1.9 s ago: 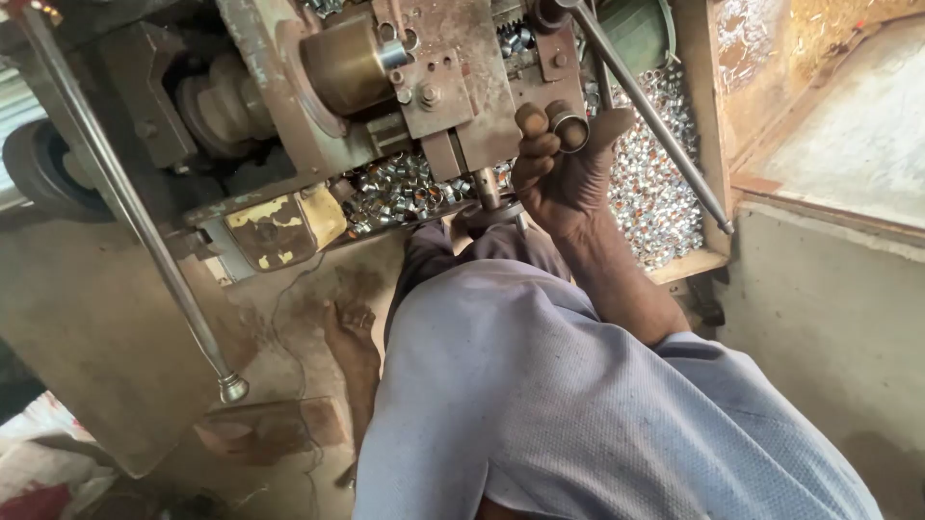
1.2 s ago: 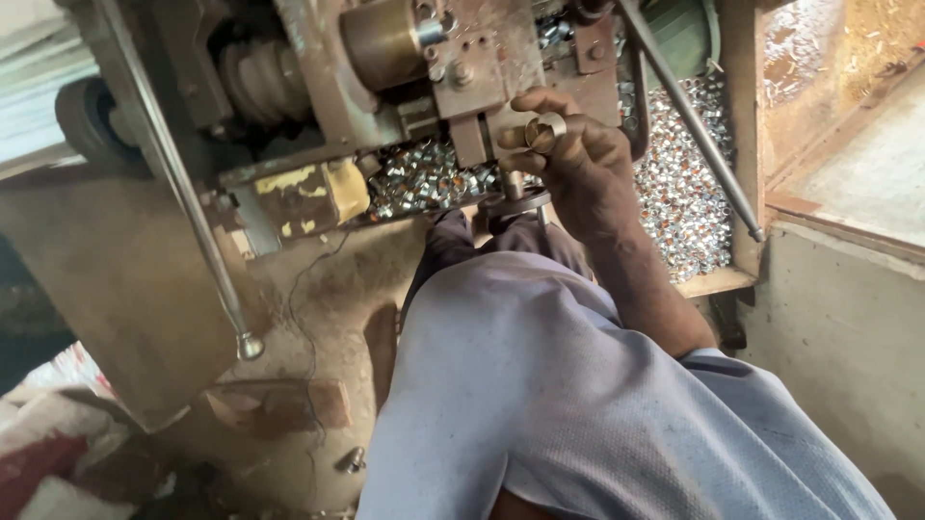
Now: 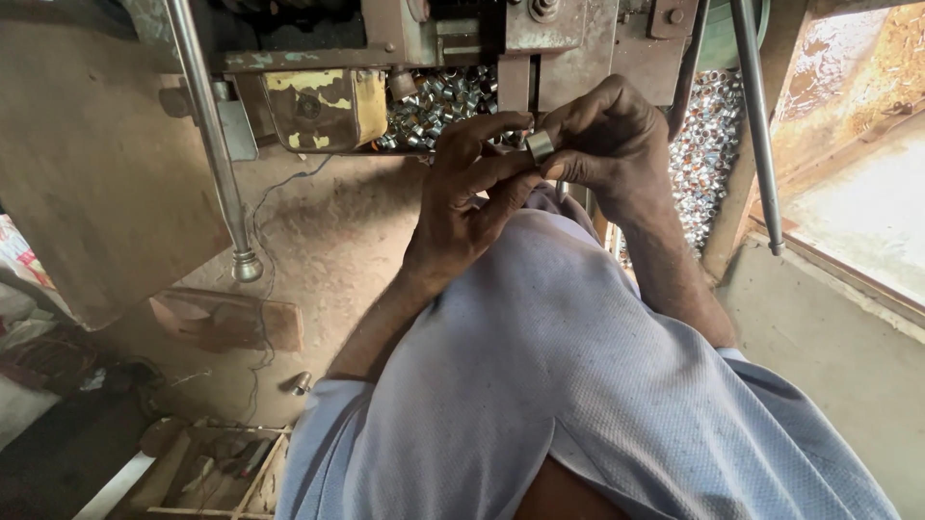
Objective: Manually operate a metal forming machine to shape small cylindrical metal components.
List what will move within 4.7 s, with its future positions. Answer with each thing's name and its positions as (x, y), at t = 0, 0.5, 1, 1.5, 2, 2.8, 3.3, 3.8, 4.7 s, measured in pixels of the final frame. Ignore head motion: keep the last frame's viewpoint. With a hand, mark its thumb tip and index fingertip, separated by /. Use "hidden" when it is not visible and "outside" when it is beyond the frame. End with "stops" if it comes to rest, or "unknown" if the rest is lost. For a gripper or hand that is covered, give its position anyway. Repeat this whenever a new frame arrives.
small shiny metal ring: (539, 146) (532, 151) (530, 161) (534, 162) (533, 162) (567, 136) (646, 6) hidden hidden
long steel lever with knob end: (212, 139) (212, 139) (212, 139) (212, 139) (212, 139) (212, 139) (212, 139) (203, 117) (207, 136)
left hand: (537, 183)/(538, 167) (529, 185)/(526, 164) (533, 192)/(524, 168) (533, 192)/(527, 179) (536, 189)/(515, 182) (436, 178)/(430, 175) (257, 248)/(233, 241) (266, 203)/(245, 199) (276, 202)/(257, 203)
right hand: (553, 161)/(569, 131) (534, 168)/(538, 138) (540, 164)/(542, 144) (546, 151)/(546, 142) (555, 149)/(546, 140) (592, 124)/(572, 116) (651, 1)/outside outside outside

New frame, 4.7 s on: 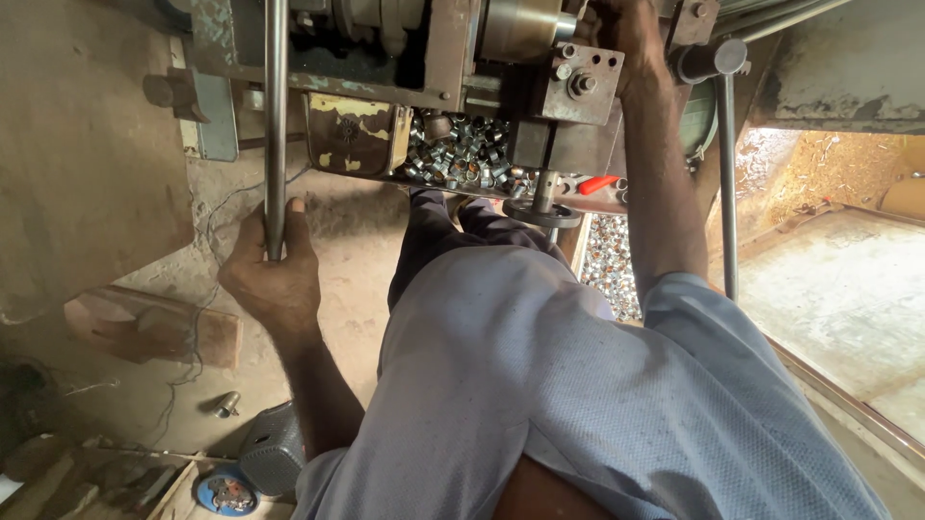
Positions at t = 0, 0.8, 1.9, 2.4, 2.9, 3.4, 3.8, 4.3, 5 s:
long steel lever with knob end: (275, 130) (217, 91) (219, 1) (229, 7) (219, 0) (219, 6) (215, 13) (209, 10) (212, 17)
dark metal handwheel: (542, 214) (542, 214) (575, 188) (574, 210) (570, 205) (576, 190) (573, 194) (569, 196) (564, 205)
left hand: (296, 202)/(276, 201) (54, 217)/(98, 194) (38, 216)/(54, 187) (35, 203)/(50, 183) (26, 206)/(42, 179) (24, 212)/(38, 182) (18, 213)/(33, 185) (19, 208)/(24, 183) (16, 205)/(29, 183)
right hand: outside/(605, 8) (568, 281)/(574, 284) (514, 199)/(522, 204) (579, 236)/(570, 248) (576, 240)/(572, 240) (590, 227)/(557, 247) (618, 229)/(576, 259) (619, 226)/(585, 260) (517, 226)/(517, 215)

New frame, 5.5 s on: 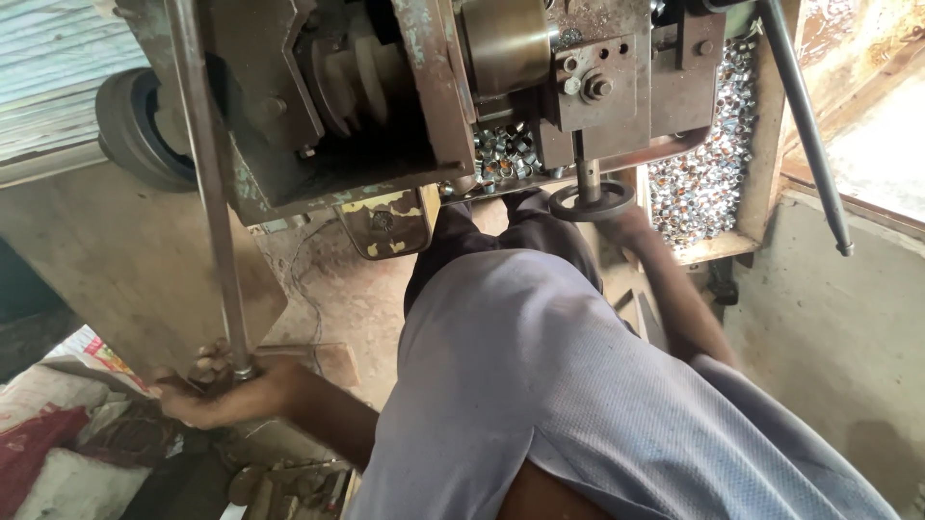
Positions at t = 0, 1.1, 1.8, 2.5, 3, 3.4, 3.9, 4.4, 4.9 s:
left hand: (188, 390)/(151, 386) (145, 398)/(143, 370) (151, 398)/(151, 368) (194, 377)/(152, 390) (144, 397)/(141, 366) (146, 398)/(142, 369) (145, 398)/(145, 368) (158, 399)/(151, 366) (183, 388)/(148, 393)
right hand: (585, 214)/(582, 210) (652, 188)/(610, 214) (655, 190)/(625, 229) (550, 217)/(555, 225) (581, 229)/(575, 222) (571, 221)/(567, 227) (657, 186)/(628, 222) (655, 193)/(628, 227) (613, 233)/(596, 236)

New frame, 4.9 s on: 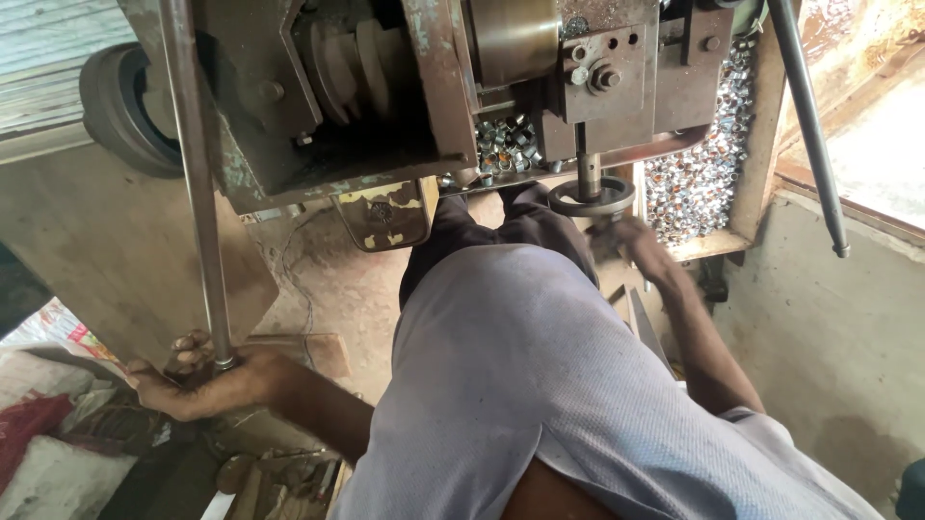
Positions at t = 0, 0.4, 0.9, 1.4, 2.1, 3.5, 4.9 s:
left hand: (173, 381)/(136, 384) (185, 353)/(138, 382) (140, 392)/(126, 358) (140, 395)/(130, 353) (145, 396)/(135, 359) (142, 388)/(131, 354) (155, 391)/(143, 354)
right hand: (612, 233)/(594, 235) (584, 199)/(582, 204) (567, 205)/(565, 201) (658, 185)/(618, 215) (552, 214)/(554, 206) (580, 217)/(572, 222) (625, 209)/(615, 209)

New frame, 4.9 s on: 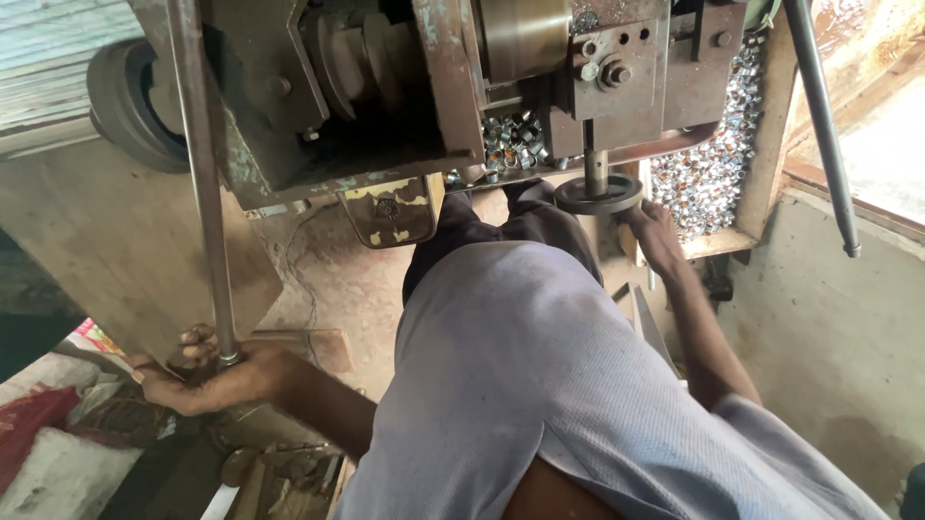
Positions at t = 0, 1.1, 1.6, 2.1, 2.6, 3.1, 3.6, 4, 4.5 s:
left hand: (160, 388)/(148, 350) (152, 389)/(138, 352) (153, 393)/(142, 353) (168, 373)/(126, 377) (206, 346)/(145, 379) (150, 392)/(139, 352) (157, 394)/(150, 357) (152, 387)/(149, 355) (217, 334)/(159, 372)
right hand: (630, 208)/(620, 208) (598, 206)/(584, 223) (668, 178)/(634, 213) (545, 203)/(554, 202) (554, 208)/(551, 217) (604, 222)/(596, 212) (652, 189)/(615, 199) (675, 179)/(635, 212) (599, 203)/(589, 220)

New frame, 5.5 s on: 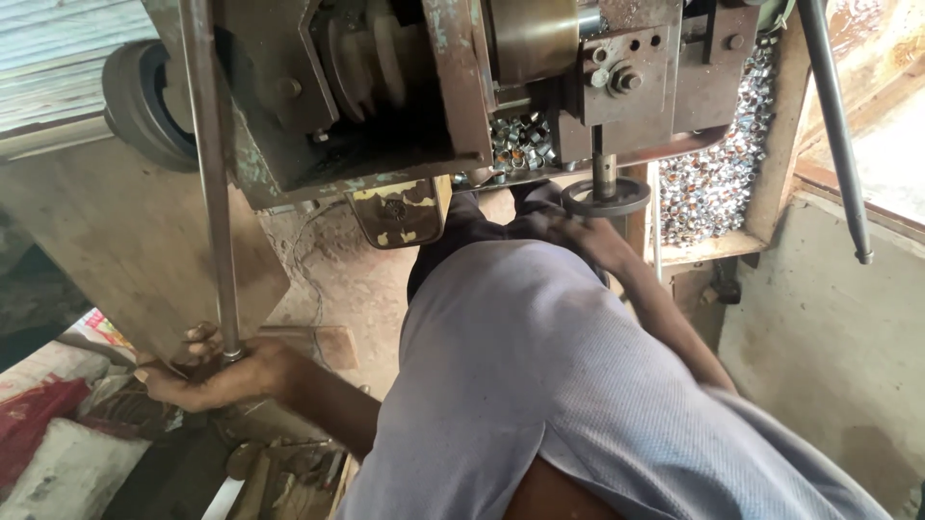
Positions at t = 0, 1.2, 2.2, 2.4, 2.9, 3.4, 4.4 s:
left hand: (155, 382)/(147, 347) (154, 378)/(152, 350) (225, 334)/(183, 371) (174, 362)/(139, 361) (167, 385)/(152, 346) (163, 380)/(153, 345) (212, 323)/(151, 386)
right hand: (561, 221)/(559, 203) (680, 177)/(640, 210) (599, 194)/(582, 197) (563, 208)/(562, 216) (584, 216)/(579, 217) (681, 178)/(639, 204) (600, 223)/(588, 225)

